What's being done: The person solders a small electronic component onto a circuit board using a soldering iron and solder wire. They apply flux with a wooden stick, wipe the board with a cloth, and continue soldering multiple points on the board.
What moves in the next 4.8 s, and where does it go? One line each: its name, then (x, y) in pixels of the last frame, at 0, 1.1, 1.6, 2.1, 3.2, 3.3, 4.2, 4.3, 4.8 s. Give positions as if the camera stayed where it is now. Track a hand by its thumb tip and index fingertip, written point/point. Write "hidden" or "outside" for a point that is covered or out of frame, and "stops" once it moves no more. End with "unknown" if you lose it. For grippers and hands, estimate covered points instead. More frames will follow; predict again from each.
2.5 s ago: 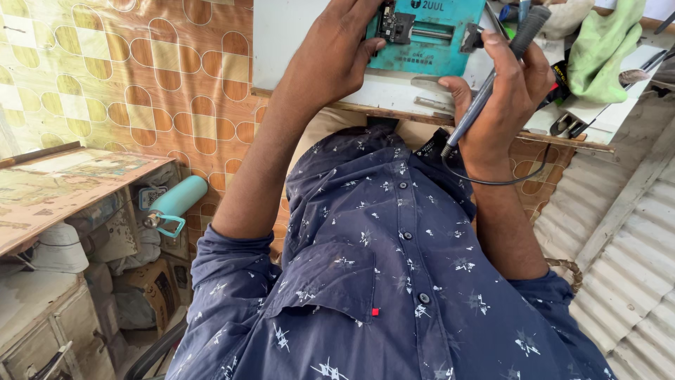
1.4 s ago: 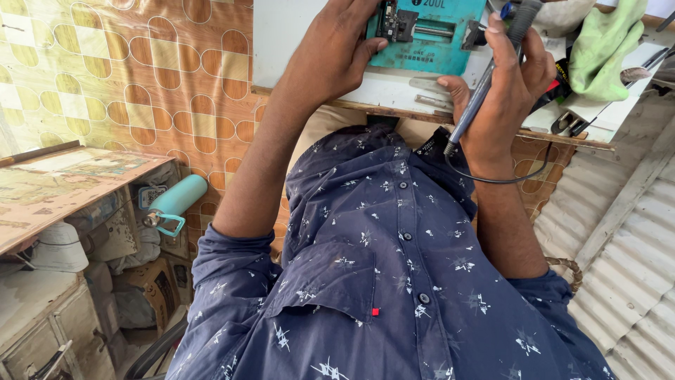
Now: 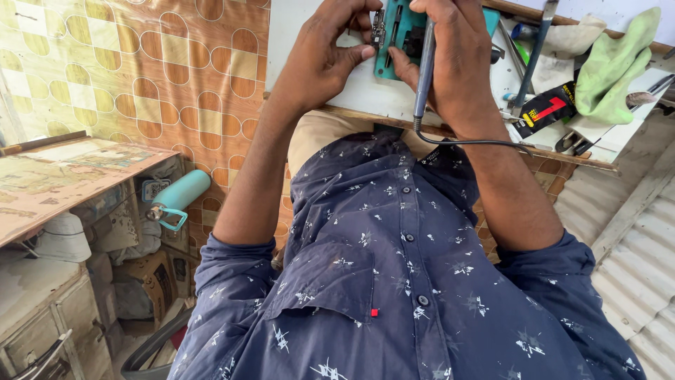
grey soldering iron: (427, 51) (512, 95) (505, 94) (495, 92) (493, 94) (495, 96) stops
teal circuit board holder: (420, 40) (439, 46) stops
small black circuit board: (378, 28) (401, 33) stops
left hand: (371, 51)/(377, 3) (392, 53)/(404, 11) (391, 53)/(403, 10) (390, 53)/(404, 9) (390, 52)/(402, 10) (390, 52)/(404, 10) (393, 53)/(403, 9) (393, 53)/(405, 9) (393, 53)/outside
right hand: (399, 54)/(421, 10) (479, 81)/(504, 62) (460, 84)/(495, 61) (442, 98)/(491, 57) (448, 91)/(492, 60) (448, 93)/(491, 64) (445, 91)/(493, 60) stops

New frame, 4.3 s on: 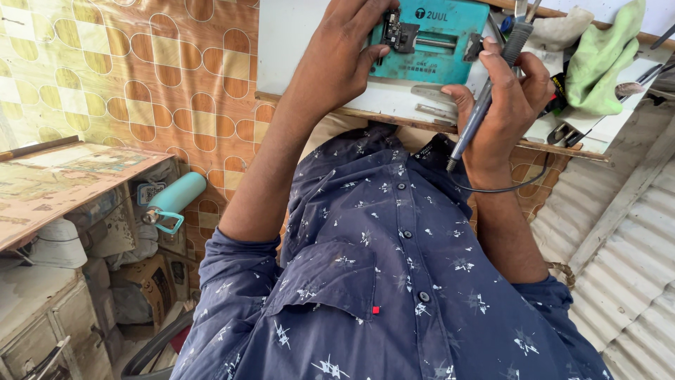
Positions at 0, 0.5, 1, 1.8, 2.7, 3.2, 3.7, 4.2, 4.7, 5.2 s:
small black circuit board: (391, 28) (392, 27) (391, 28) (391, 29) (389, 29) (389, 30) (389, 30) (383, 52) (399, 43) (392, 45)
left hand: (384, 49)/(395, 5) (384, 49)/outside (390, 52)/(396, 3) (387, 46)/(392, 1) (384, 49)/(391, 4) (386, 49)/(391, 0) (388, 50)/(388, 1) (399, 69)/(367, 35) (416, 53)/(381, 28) (410, 52)/(374, 35)
right hand: (437, 87)/(485, 54) (439, 89)/(487, 54) (439, 90)/(487, 53) (444, 95)/(489, 51) (435, 90)/(482, 48) (451, 91)/(486, 48) (445, 87)/(475, 54) (452, 83)/(477, 49) (455, 79)/(482, 47) (468, 75)/(485, 53)

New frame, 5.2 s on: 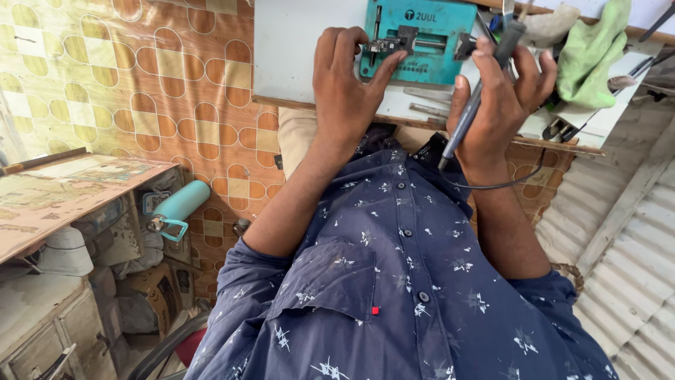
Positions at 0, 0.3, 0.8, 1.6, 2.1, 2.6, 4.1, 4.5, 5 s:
grey soldering iron: (480, 89) (480, 91) (481, 91) (478, 85) (470, 89) (475, 89) (430, 65) (460, 72) (473, 71)
teal circuit board holder: (419, 41) (418, 42) (418, 42) (420, 41) (419, 46) (419, 50) (397, 45) (412, 40) (423, 46)
small black circuit board: (385, 46) (385, 46) (385, 46) (366, 30) (354, 55) (392, 47) (364, 35) (389, 48) (408, 50)
left hand: (402, 53)/(367, 38) (393, 67)/(351, 38) (347, 50)/(351, 32) (371, 39)/(365, 19) (360, 61)/(353, 40) (389, 58)/(389, 34) (364, 43)/(361, 20) (383, 57)/(383, 30) (395, 58)/(394, 33)
right hand: (461, 74)/(477, 51) (460, 75)/(476, 52) (461, 75)/(477, 54) (453, 70)/(474, 47) (421, 93)/(463, 58) (438, 82)/(458, 53) (392, 33)/(417, 34) (414, 52)/(444, 35) (412, 62)/(455, 43)

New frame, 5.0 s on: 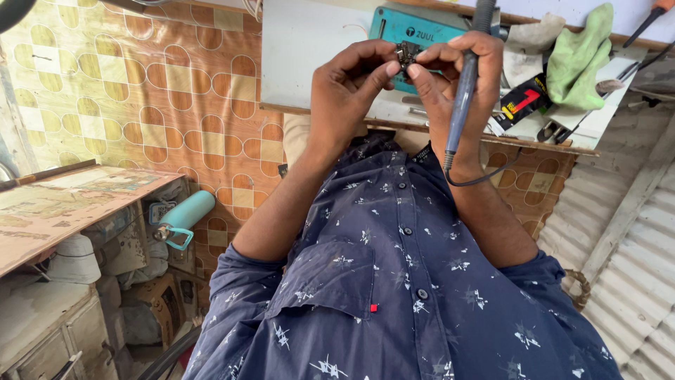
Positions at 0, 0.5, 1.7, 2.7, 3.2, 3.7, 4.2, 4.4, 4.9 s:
grey soldering iron: (468, 76) (477, 76) (412, 58) (477, 88) (474, 104) (470, 106) (470, 105) (472, 113) (469, 111)
small black circuit board: (406, 58) (410, 67) (369, 34) (396, 55) stops
left hand: (394, 66)/(393, 43) (404, 60)/(410, 35) (367, 47)/(368, 25) (388, 66)/(393, 45) stops
right hand: (411, 69)/(451, 50) (423, 67)/(464, 50) (372, 60)/(396, 25) (439, 75)/(466, 62) (452, 92)/(463, 83) (448, 96)/(462, 84) stops

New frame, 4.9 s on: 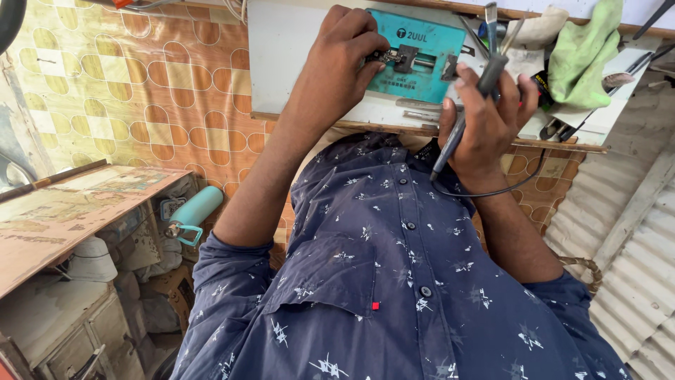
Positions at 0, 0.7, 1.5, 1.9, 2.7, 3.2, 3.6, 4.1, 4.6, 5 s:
right hand: (447, 97)/(461, 83) (452, 96)/(465, 81) (427, 106)/(464, 77) (423, 107)/(472, 69) stops

